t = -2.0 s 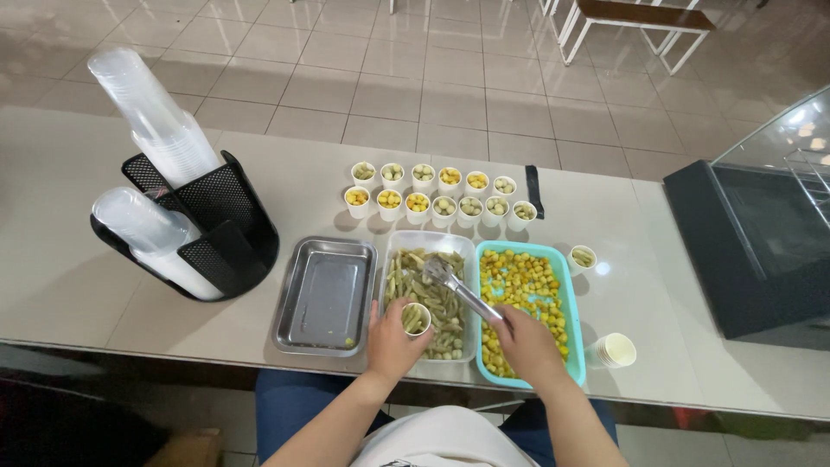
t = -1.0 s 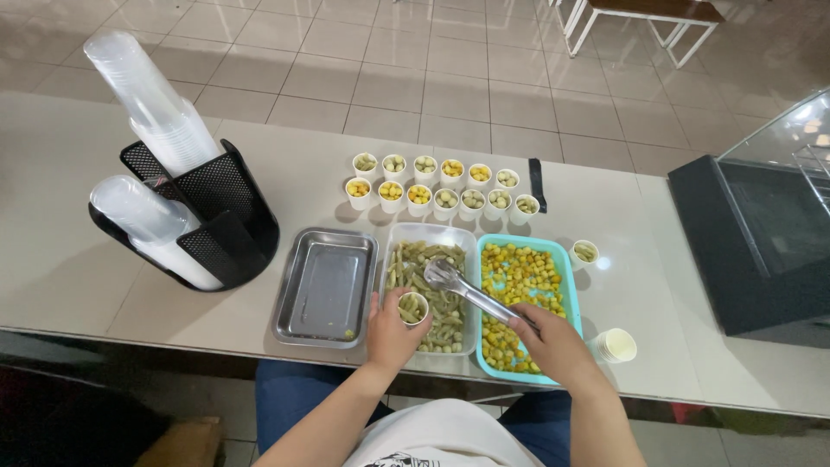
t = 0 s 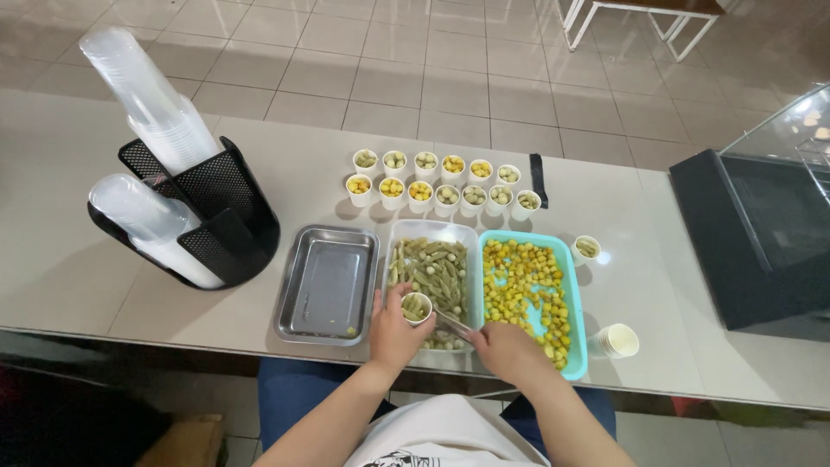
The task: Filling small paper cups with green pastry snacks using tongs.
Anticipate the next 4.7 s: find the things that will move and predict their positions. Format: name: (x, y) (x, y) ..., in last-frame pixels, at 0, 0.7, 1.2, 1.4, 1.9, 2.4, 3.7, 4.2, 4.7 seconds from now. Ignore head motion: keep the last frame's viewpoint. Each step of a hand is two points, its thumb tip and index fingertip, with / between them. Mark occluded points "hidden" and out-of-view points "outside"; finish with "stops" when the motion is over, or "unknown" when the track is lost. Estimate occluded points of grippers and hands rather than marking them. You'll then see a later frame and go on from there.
metal tongs: (453, 324) (440, 284) (480, 268) (478, 268) (447, 286) (465, 281) (462, 314) (480, 276) (445, 317)
right hand: (471, 332)/(482, 346) (456, 310)/(454, 321) (495, 301)/(504, 292) (492, 302)/(503, 292) (464, 311)/(473, 297) (491, 305)/(495, 292) (494, 334)/(495, 319) (502, 307)/(508, 292) (455, 345)/(469, 320)

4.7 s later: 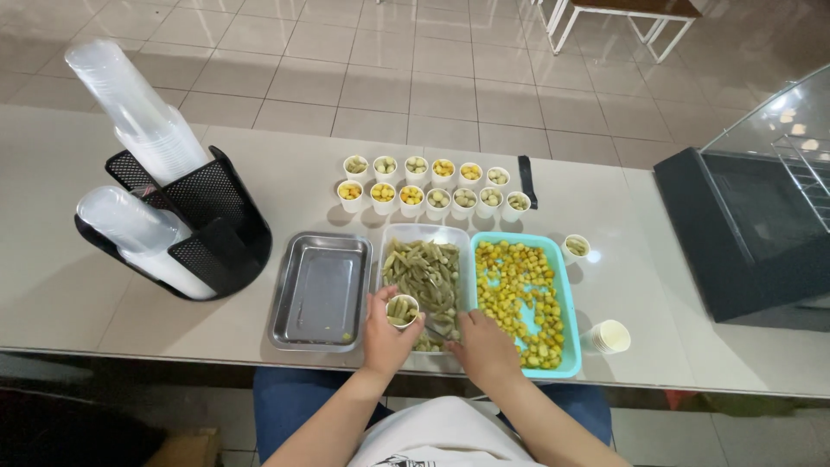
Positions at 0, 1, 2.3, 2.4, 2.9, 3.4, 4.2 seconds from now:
metal tongs: (438, 319) (440, 299) stops
small paper cup of green snacks: (402, 311) (421, 312) (563, 293) (588, 287) (643, 272) (658, 252) (609, 264)
left hand: (422, 316)/(395, 289) (439, 324)/(418, 281) (544, 311)/(557, 272) (567, 305)/(579, 268) (625, 289)/(632, 256) (616, 285)/(621, 250) (617, 297)/(619, 259)
right hand: (449, 347)/(462, 322) (442, 346)/(451, 294) (549, 311)/(565, 271) (572, 306)/(589, 270) (625, 286)/(638, 258) (641, 265)/(651, 240) (603, 280)/(599, 252)

